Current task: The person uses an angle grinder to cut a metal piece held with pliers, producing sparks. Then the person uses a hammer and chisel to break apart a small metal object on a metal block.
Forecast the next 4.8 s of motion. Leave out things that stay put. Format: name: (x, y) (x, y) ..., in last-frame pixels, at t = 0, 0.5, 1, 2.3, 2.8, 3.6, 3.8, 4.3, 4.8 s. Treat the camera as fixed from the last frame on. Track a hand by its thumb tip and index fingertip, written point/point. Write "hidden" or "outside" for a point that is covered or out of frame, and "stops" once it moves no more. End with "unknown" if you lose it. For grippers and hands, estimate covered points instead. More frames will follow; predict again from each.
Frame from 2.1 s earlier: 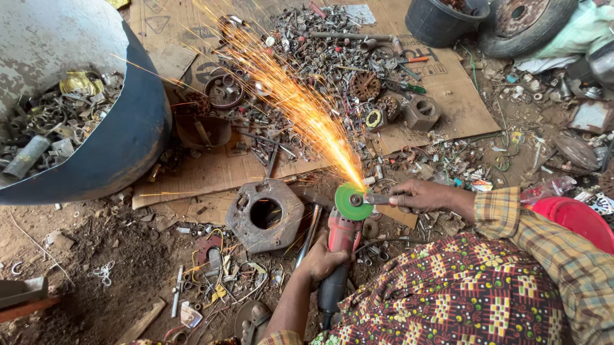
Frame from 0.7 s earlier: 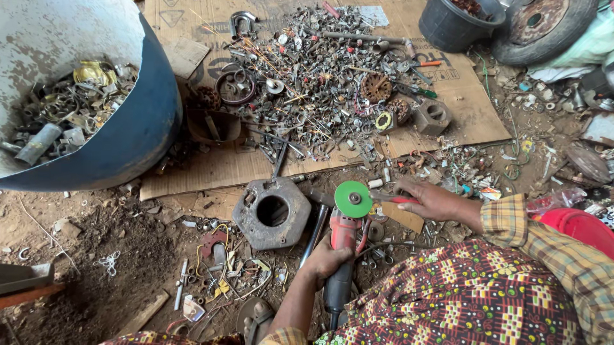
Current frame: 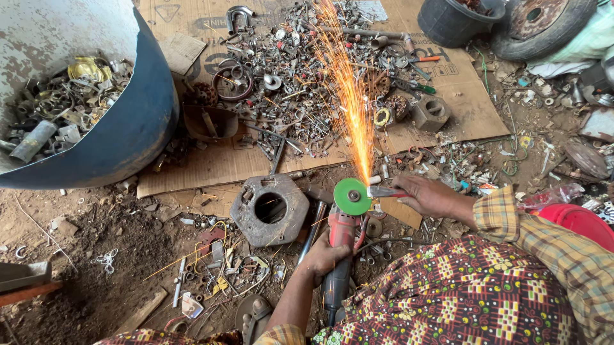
red steel chisel: (396, 193) (399, 181) (395, 178) (391, 191) (390, 193) stops
right hand: (401, 202)/(393, 177) (400, 192)/(397, 185) (396, 190)/(392, 180) (396, 200)/(380, 186) (395, 199)/(381, 188) (400, 202)/(382, 190) (398, 202)/(379, 188) stops

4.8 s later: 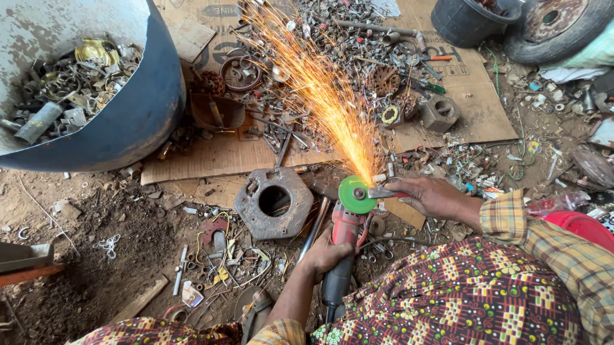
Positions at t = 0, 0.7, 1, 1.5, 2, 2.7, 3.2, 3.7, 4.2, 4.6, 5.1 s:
right hand: (400, 201)/(387, 186) (402, 202)/(389, 188) (400, 202)/(388, 186) (399, 189)/(399, 198) (399, 198)/(394, 202) (399, 199)/(398, 209) (400, 197)/(396, 203) (402, 197)/(394, 199) (404, 196)/(402, 203) (405, 194)/(401, 199) (405, 193)/(399, 197)

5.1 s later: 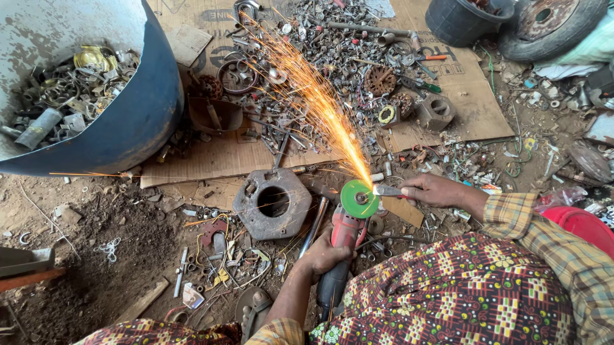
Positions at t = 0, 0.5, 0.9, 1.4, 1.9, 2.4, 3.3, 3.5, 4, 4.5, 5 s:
right hand: (402, 192)/(397, 196) (404, 192)/(397, 191) (399, 197)/(400, 186) (399, 197)/(394, 186) (402, 199)/(394, 185) (399, 201)/(392, 184) (403, 201)/(393, 185) (400, 201)/(392, 181) (398, 199)/(395, 204) (395, 200)/(398, 209) (391, 194)/(393, 199)

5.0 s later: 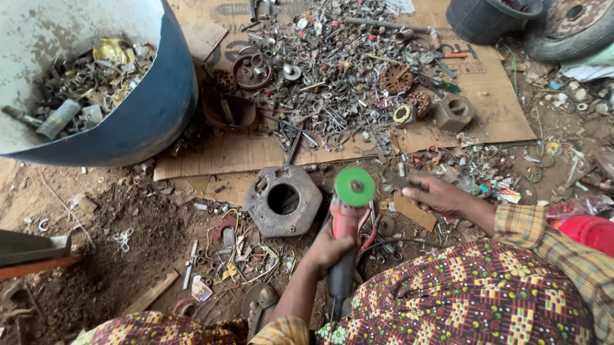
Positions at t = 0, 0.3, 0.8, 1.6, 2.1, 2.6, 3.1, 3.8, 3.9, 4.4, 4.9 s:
red and grey angle grinder with green disc: (344, 229) (316, 197) (298, 172) (274, 167) (269, 161) (299, 151) (373, 141) (433, 173) (430, 175) (422, 174) (422, 174)
red steel chisel: (414, 187) (397, 189) (360, 193) (408, 189) (407, 215) (404, 215) (404, 210) (404, 202) (404, 202) (404, 202) (401, 184)
left hand: (353, 240)/(349, 224) (329, 194)/(324, 190) (307, 174)/(310, 179) (288, 175)/(278, 175) (278, 173)/(258, 171) (306, 170)/(281, 159) (386, 169)/(357, 162) (299, 241)/(295, 204) (279, 262)/(272, 221) (264, 299)/(255, 250) (265, 289)/(247, 246)
right hand: (405, 193)/(407, 198) (386, 208)/(386, 187) (355, 220)/(354, 192) (406, 197)/(405, 194) (407, 224)/(413, 214) (380, 190)/(381, 187) (369, 195)/(371, 180) (429, 205)/(433, 195) (426, 209)/(434, 197) (402, 228)/(407, 218) (412, 195)/(413, 196)

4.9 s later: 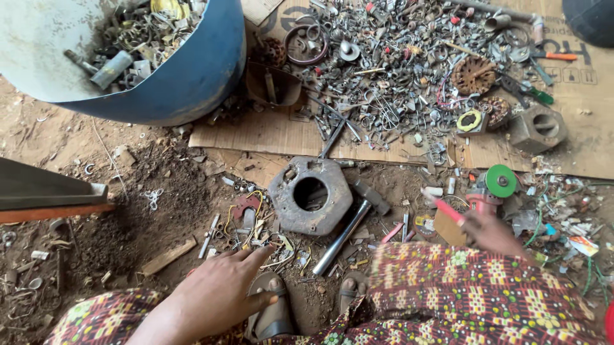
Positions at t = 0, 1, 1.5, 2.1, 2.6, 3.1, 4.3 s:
red steel chisel: (451, 213) outside (349, 285) (273, 162) (209, 137) (208, 135) (271, 148)
small metal scrap piece: hidden hidden hidden hidden (290, 173) (278, 163) (294, 162)
left hand: (273, 300)/(267, 245) (275, 315)/(280, 252) (271, 312)/(264, 272) (302, 173)/(297, 161) (216, 126)/(214, 120) (214, 132)/(212, 126) (293, 154)/(292, 144)
right hand: (460, 223)/(461, 223) (524, 307)/(475, 308) (427, 252)/(409, 225) (292, 165)/(305, 135) (298, 185)/(304, 170) (286, 176)/(291, 164) (357, 206)/(363, 207)

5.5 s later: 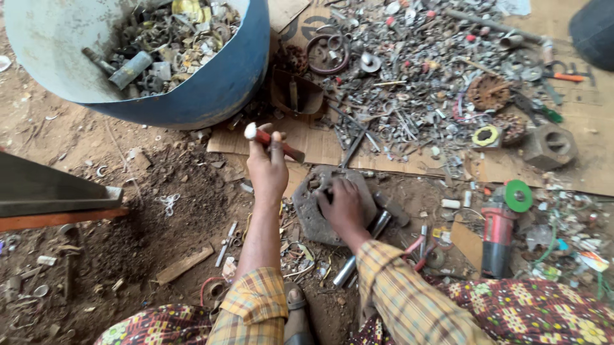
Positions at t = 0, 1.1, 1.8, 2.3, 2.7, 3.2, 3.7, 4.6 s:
red steel chisel: (274, 143) (291, 151) (278, 149) (262, 148) (264, 151) (267, 151) stops
small metal scrap piece: (325, 187) (309, 180) (315, 181) (312, 180) (311, 188) (306, 182) (309, 178) (308, 177)
left hand: (277, 136)/(272, 127) (298, 150)/(294, 139) (282, 142)/(277, 134) (263, 139)/(257, 133) (266, 142)/(260, 137) (267, 143)/(261, 137) (269, 144)/(264, 139) (272, 145)/(266, 141)
right hand: (321, 194)/(330, 186) (368, 179)/(374, 179) (316, 191)/(322, 173) (315, 195)/(315, 180) (318, 192)/(314, 181) (305, 186)/(311, 174) (311, 183)/(314, 176) (312, 192)/(316, 171)

